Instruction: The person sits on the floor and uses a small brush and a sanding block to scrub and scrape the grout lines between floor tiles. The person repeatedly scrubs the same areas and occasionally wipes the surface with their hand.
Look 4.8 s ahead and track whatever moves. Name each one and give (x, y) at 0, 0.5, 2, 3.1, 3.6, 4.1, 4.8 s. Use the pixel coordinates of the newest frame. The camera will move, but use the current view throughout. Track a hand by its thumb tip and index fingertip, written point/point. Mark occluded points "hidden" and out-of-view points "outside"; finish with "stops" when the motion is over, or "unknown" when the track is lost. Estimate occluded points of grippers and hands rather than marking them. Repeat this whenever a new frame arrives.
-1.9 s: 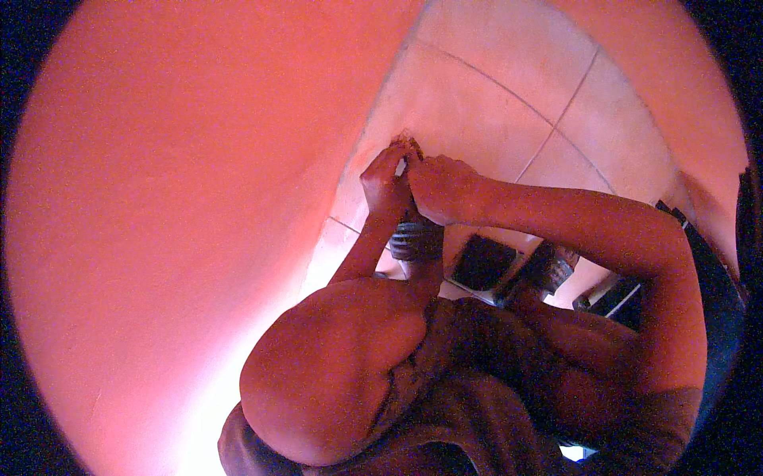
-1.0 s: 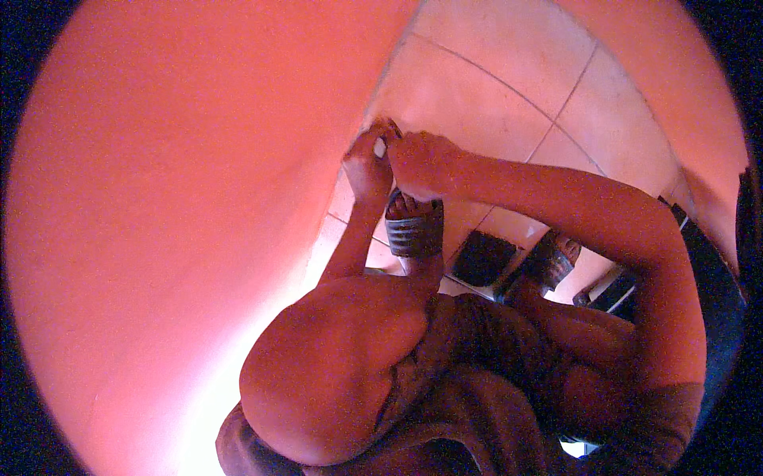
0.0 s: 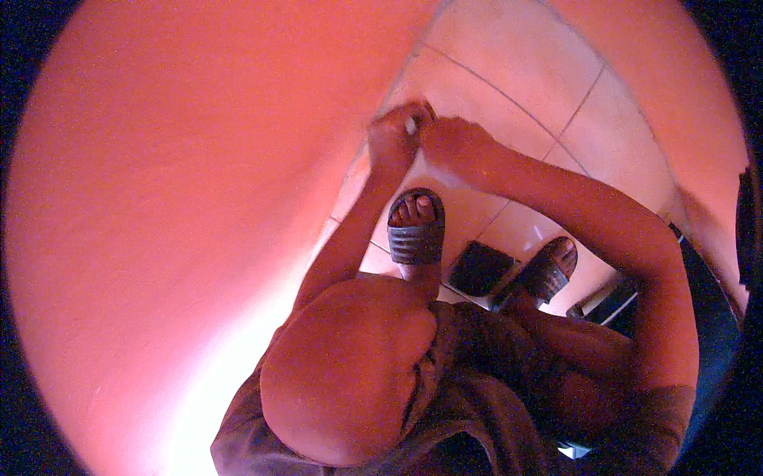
small paintbrush: (426, 112) (450, 141) (476, 115) (570, 170) (520, 226) (547, 168) (486, 200)
left hand: (422, 123)/(424, 119) (442, 147)/(445, 137) (463, 124)/(471, 116) (480, 187)/(478, 166) (492, 193)/(490, 154) (447, 188)/(445, 163) (383, 237)/(377, 222)
right hand: (430, 151)/(434, 135) (451, 176)/(455, 153) (483, 154)/(487, 138) (576, 177)/(589, 182) (541, 223)/(554, 216) (553, 163)/(576, 159) (493, 176)/(507, 163)

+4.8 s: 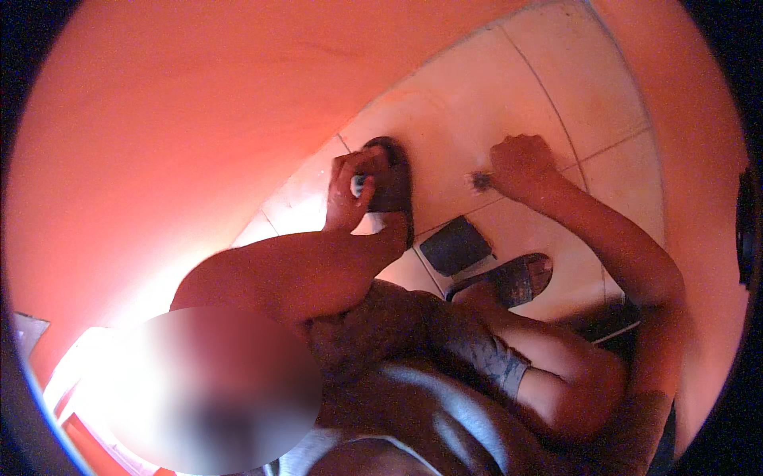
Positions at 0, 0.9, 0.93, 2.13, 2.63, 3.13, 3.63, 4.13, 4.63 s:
small paintbrush: (484, 181) (502, 138) (493, 152) hidden (445, 213) (455, 210) (328, 148) (262, 169) (282, 131)
black rectangular scrubbing block: (455, 248) hidden hidden hidden (462, 239) (469, 235) (351, 186) (292, 203) (326, 169)
left hand: (366, 177)/(367, 159) (384, 210)/(378, 188) (383, 215)/(376, 193) (345, 289)/(323, 284) unknown
right hand: (501, 160)/(520, 154) (493, 143)/(523, 133) (493, 151)/(521, 140) (516, 201)/(514, 168) (464, 223)/(446, 201) (473, 224)/(462, 206) (366, 184)/(340, 151) (285, 196)/(259, 169) (320, 177)/(313, 148)

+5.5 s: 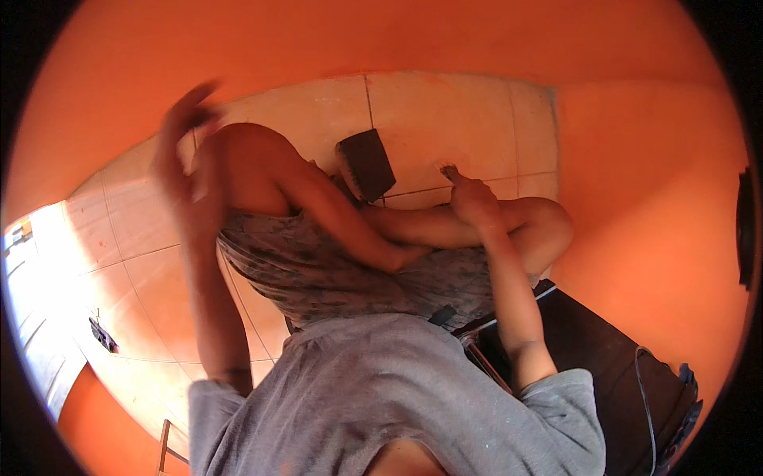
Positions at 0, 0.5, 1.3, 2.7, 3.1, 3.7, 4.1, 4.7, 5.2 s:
small paintbrush: (452, 174) (430, 169) (436, 164) (415, 190) (443, 175) (456, 179) (439, 180) (417, 187) (422, 176)
black rectangular scrubbing block: (366, 165) (366, 165) (366, 165) (342, 108) (342, 106) (346, 106) (345, 106) (343, 106) (330, 101)
left hand: (209, 124)/(213, 88) (386, 143)/(400, 132) (390, 144)/(387, 138) (389, 121)/(388, 105) (386, 128)/(392, 110) (392, 127)/(393, 113) (387, 124)/(389, 112) (393, 133)/(394, 113) (384, 121)/(382, 111)
right hand: (454, 187)/(445, 169) (435, 181)/(430, 165) (441, 178)/(435, 164) (422, 200)/(413, 181) (459, 191)/(444, 171) (462, 178)/(472, 183) (447, 181)/(453, 184) (422, 186)/(432, 187) (423, 175)/(438, 185)

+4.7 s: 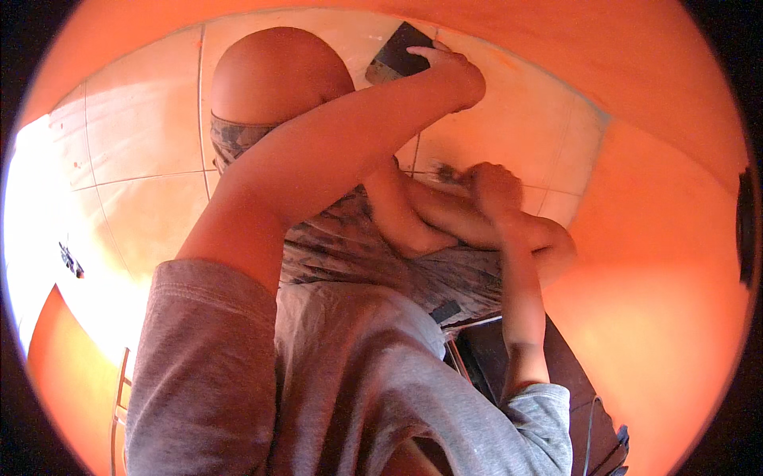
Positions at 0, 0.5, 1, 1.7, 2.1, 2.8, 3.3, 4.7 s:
small paintbrush: (453, 176) (462, 166) (442, 143) (428, 160) (433, 127) (463, 123) (474, 147) (479, 150)
black rectangular scrubbing block: (399, 55) (383, 42) (378, 65) stops
left hand: (446, 105)/(454, 82) (443, 90)/(442, 76) (435, 96)/(436, 82) (445, 94)/(442, 82) (443, 104)/(441, 93) (438, 94)/(436, 91) (444, 96)/(446, 88) (439, 106)/(446, 92)
right hand: (459, 178)/(468, 182) (464, 166)/(476, 182) (447, 145)/(443, 138) (425, 165)/(430, 147) (428, 141)/(432, 127) (461, 132)/(461, 125) (476, 151)/(476, 141) (487, 142)/(488, 138)

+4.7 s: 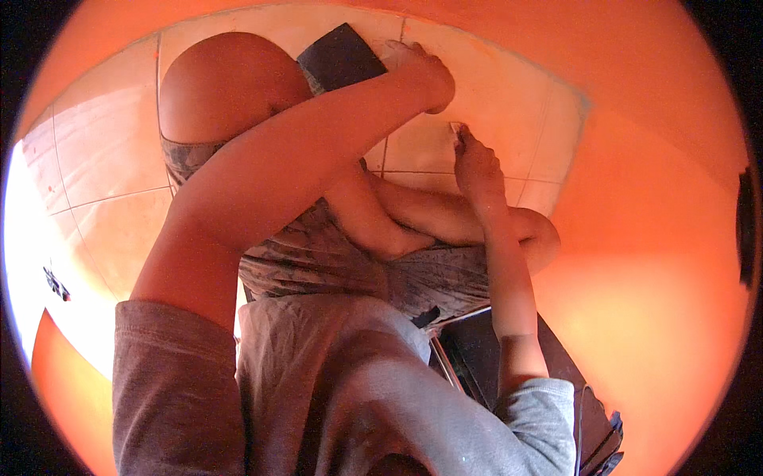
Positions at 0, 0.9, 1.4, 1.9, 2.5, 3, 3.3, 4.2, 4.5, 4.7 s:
small paintbrush: (459, 137) (465, 112) (487, 104) (486, 95) (488, 97) (484, 86) (498, 84) (494, 79) (494, 80) (500, 66)
left hand: (412, 92)/(421, 76) (407, 92)/(415, 73) (410, 104)/(415, 81) (410, 107)/(414, 84) (413, 112)/(414, 92) (406, 110)/(410, 90) (410, 114)/(412, 93) (407, 112)/(411, 93) (409, 116)/(412, 96) (417, 113)/(418, 94)
right hand: (467, 129)/(468, 124) (470, 115)/(472, 115) (486, 108)/(485, 111) (487, 102)/(486, 102) (488, 105)/(489, 105) (485, 92)/(485, 92) (496, 90)/(494, 90) (496, 83)/(495, 84) (493, 83)/(495, 79) (500, 70)/(501, 63)

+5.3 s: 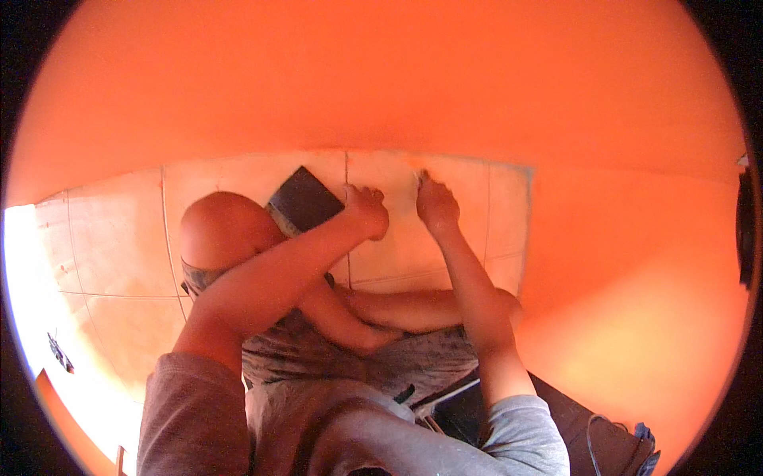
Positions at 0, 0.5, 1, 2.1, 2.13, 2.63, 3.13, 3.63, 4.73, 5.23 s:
small paintbrush: (423, 177) (430, 173) (426, 167) (414, 177) (417, 171) (412, 168) (399, 155) (402, 165) (401, 171) (405, 158)
right hand: (427, 182)/(427, 180) (425, 177)/(426, 176) (429, 171)/(431, 170) (421, 170)/(423, 175) (419, 170)/(421, 177) (411, 173)/(415, 170) (399, 165)/(402, 164) (401, 167)/(404, 166) (401, 177)/(403, 175) (406, 167)/(408, 165)

